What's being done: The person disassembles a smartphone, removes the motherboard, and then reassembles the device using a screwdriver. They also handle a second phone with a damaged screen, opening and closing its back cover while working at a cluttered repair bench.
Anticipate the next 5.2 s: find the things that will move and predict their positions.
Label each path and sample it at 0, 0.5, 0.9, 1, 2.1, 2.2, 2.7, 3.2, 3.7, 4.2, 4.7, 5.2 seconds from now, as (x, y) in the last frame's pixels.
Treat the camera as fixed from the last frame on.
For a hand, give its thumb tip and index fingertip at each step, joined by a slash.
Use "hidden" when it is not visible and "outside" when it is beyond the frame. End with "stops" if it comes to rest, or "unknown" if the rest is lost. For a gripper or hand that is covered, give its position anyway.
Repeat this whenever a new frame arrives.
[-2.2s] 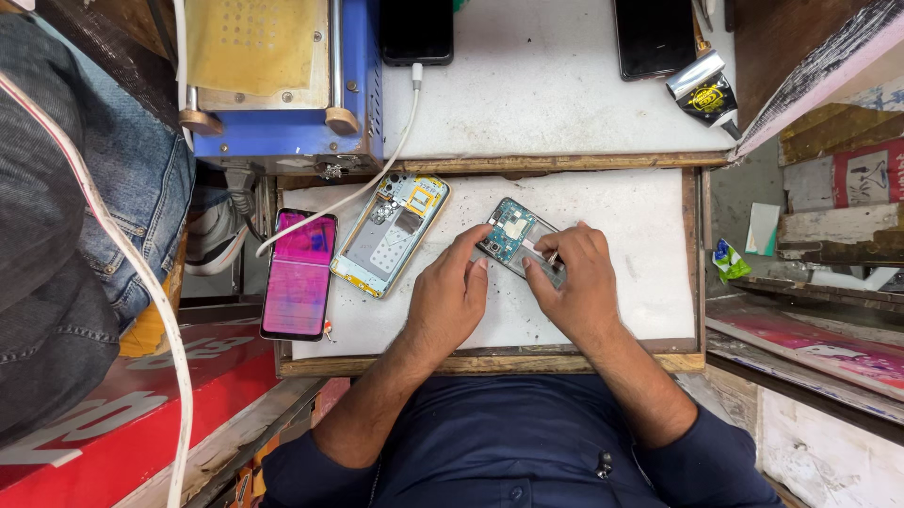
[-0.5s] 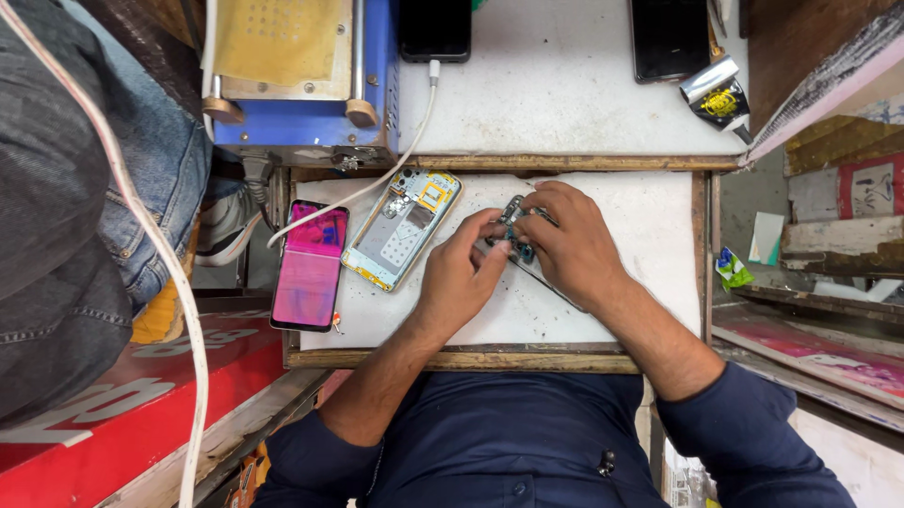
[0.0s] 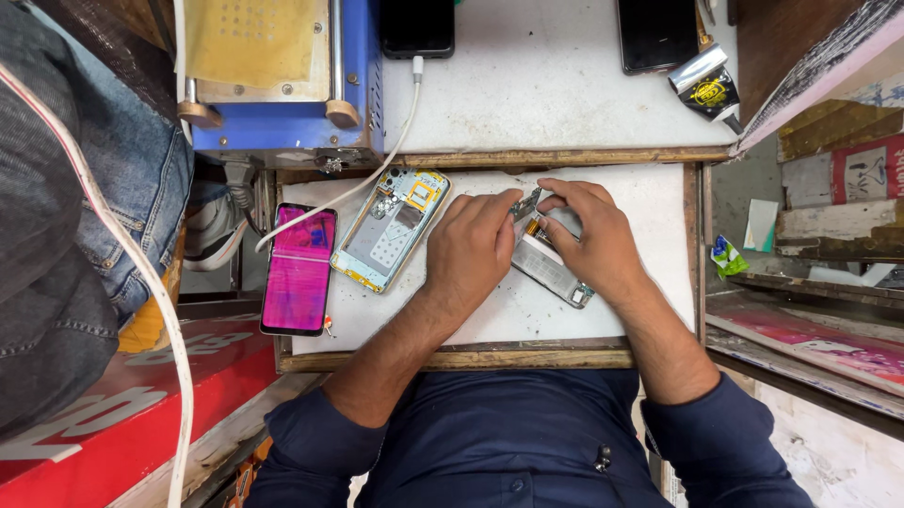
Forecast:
teal motherboard: (524, 207) (520, 215) (516, 222) (504, 236) (501, 255) (498, 253) (505, 241) (504, 241) (497, 241) (496, 233) (498, 238) (497, 241)
left hand: (507, 222)/(514, 192) (525, 222)/(536, 190) (492, 239)/(508, 228) (489, 254)/(503, 246) (479, 257)/(487, 252) (475, 256)/(486, 253) (467, 247)/(468, 245) (484, 250)/(486, 235) (481, 248)/(476, 240) (415, 229)/(411, 212) (465, 238)/(469, 228) (474, 243)/(467, 223)
right hand: (542, 224)/(542, 182) (543, 222)/(545, 177) (545, 217)/(533, 187) (555, 208)/(545, 178) (509, 262)/(512, 216) (502, 269)/(511, 209) (516, 256)/(502, 266) (507, 255)/(495, 262) (503, 254)/(494, 260) (507, 246)/(492, 260) (527, 236)/(518, 239) (516, 243)/(503, 232)

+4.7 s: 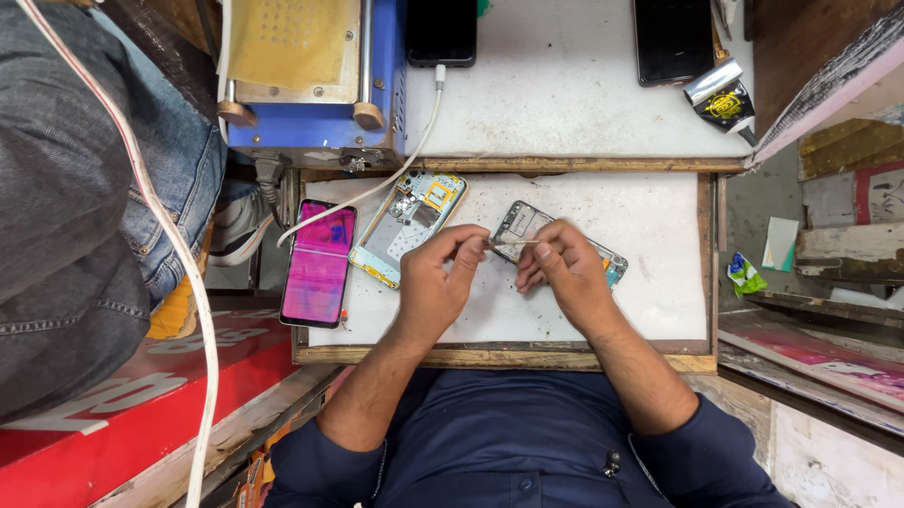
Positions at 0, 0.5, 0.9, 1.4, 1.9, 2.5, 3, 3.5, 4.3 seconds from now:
right hand: (540, 243)/(531, 246) (529, 250)/(516, 239) (516, 258)/(507, 242) (515, 258)/(506, 242) (513, 261)/(504, 248) (516, 259)/(506, 248) stops

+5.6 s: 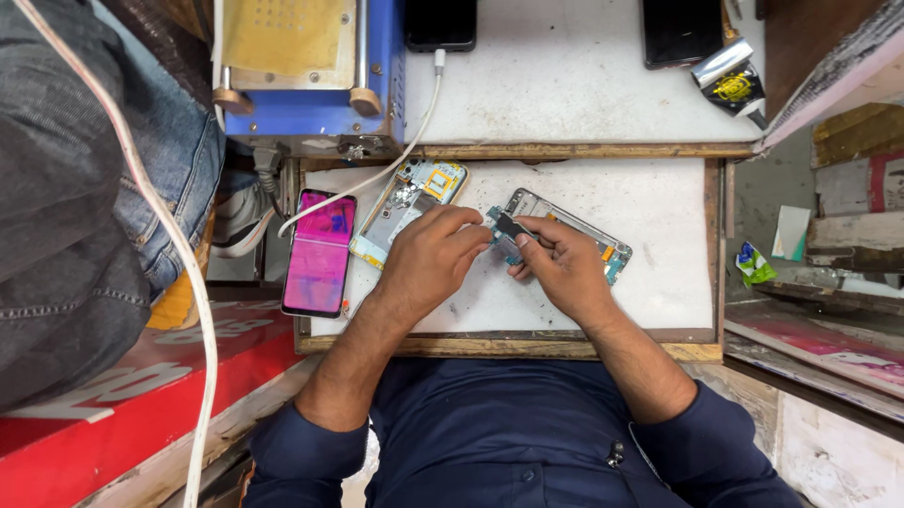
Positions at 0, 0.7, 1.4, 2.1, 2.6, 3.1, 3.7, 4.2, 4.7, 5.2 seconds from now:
teal motherboard: (507, 234) (507, 235) (517, 247) (522, 230) (504, 223) (431, 209) (412, 224) (417, 223) hidden hidden
open phone chassis with orange flex cable: (566, 237) (566, 237) (566, 237) (566, 237) (566, 237) (566, 237) (556, 237) (573, 244) (673, 237) (640, 223)
phone back housing with yellow trim: (408, 214) (408, 214) (408, 214) (408, 214) (408, 214) (408, 214) (408, 214) (416, 212) (568, 223) (607, 232)
left hand: (483, 249)/(488, 235) (479, 244)/(479, 238) (493, 250)/(495, 227) (505, 269)/(492, 214) (492, 251)/(487, 232) (425, 236)/(407, 220) (423, 248)/(395, 208) (433, 249)/(403, 186) (576, 270)/(557, 204) (595, 293)/(588, 232)
right hand: (520, 240)/(512, 221) (518, 242)/(511, 226) (534, 253)/(534, 246) (548, 233)/(555, 200) (522, 238)/(530, 209) (462, 219)/(464, 186) (559, 254)/(564, 219) (587, 288)/(600, 233) (654, 280)/(713, 249) (614, 260)/(669, 214)

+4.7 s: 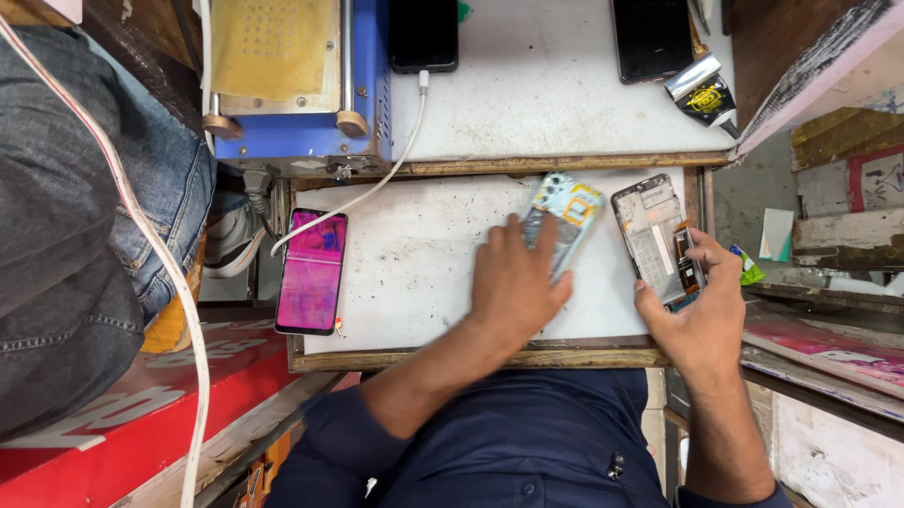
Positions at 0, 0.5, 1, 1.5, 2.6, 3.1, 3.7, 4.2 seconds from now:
open phone chassis with orange flex cable: (658, 243) (625, 230) (639, 230) (642, 242) stops
phone back housing with yellow trim: (554, 233) (591, 240) (644, 240) stops
phone with damaged pink screen: (311, 271) (311, 271) (317, 264) (421, 278) (488, 234) (488, 232) (494, 242) (438, 247)
small red and white screwdriver: hidden hidden hidden (325, 290) (325, 290) (325, 290) (329, 231) (323, 247)
left hand: (567, 278)/(545, 214) (585, 300)/(577, 241) (352, 292)/(307, 253) (424, 318)/(398, 254) (430, 245)/(435, 234) (388, 279)/(381, 259) (362, 255)/(347, 235) (429, 238)/(414, 197)
right hand: (643, 285)/(698, 253) (603, 267)/(653, 221) (624, 274)/(646, 206) (546, 280)/(541, 240) (546, 221)/(538, 206) (535, 226)/(530, 211) (544, 248)/(542, 235) (515, 285)/(520, 244)

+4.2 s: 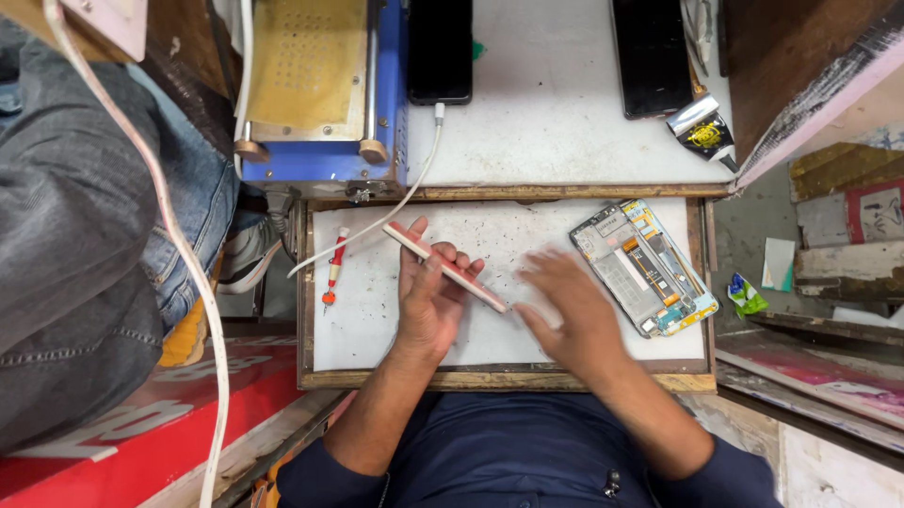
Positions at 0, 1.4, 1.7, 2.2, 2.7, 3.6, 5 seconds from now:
phone with damaged pink screen: (446, 268) (452, 271) (461, 266) (467, 265) (556, 261) (535, 259) (526, 265)
left hand: (438, 259)/(424, 219) (448, 259)/(434, 223) (468, 255)/(445, 229) (481, 253)/(447, 226) (372, 203)/(354, 186) (534, 259)/(554, 239) (546, 242)/(550, 239)
right hand: (521, 307)/(526, 268) (520, 268)/(517, 243) (515, 317)/(497, 291) (515, 307)/(505, 286) (583, 258)/(583, 242) (566, 252)/(560, 234) (584, 252)/(569, 219)

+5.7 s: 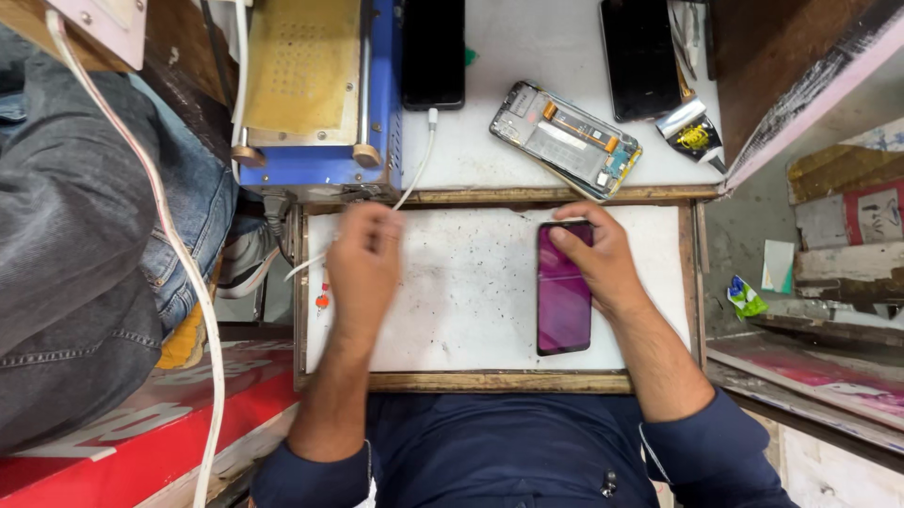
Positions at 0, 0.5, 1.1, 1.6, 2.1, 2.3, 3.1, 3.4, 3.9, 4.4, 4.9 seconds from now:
phone with damaged pink screen: (564, 286) (537, 289) (539, 290) (539, 290) (537, 290) (539, 290) (543, 291) (542, 293) (534, 280) (491, 259) (470, 253)
SIM card tray: hidden hidden hidden hidden hidden hidden (500, 252) (496, 253) (410, 263) stops
left hand: (401, 216)/(393, 213) (498, 257)/(504, 259) (501, 256)/(508, 261) (501, 254)/(504, 257) (500, 256)/(499, 263) (503, 252)/(504, 250) (492, 254)/(503, 243) (486, 255)/(500, 245) (399, 257)/(403, 249) (464, 284)/(480, 242) (494, 254)/(458, 216)
right hand: (554, 234)/(557, 221) (562, 215)/(527, 212) (558, 242)/(533, 208) (541, 256)/(529, 206) (535, 258)/(530, 205) (536, 258)/(532, 204) (539, 252)/(535, 203) (539, 252)/(535, 203) (551, 247)/(540, 204) (540, 299)/(558, 286) (513, 304)/(500, 276)

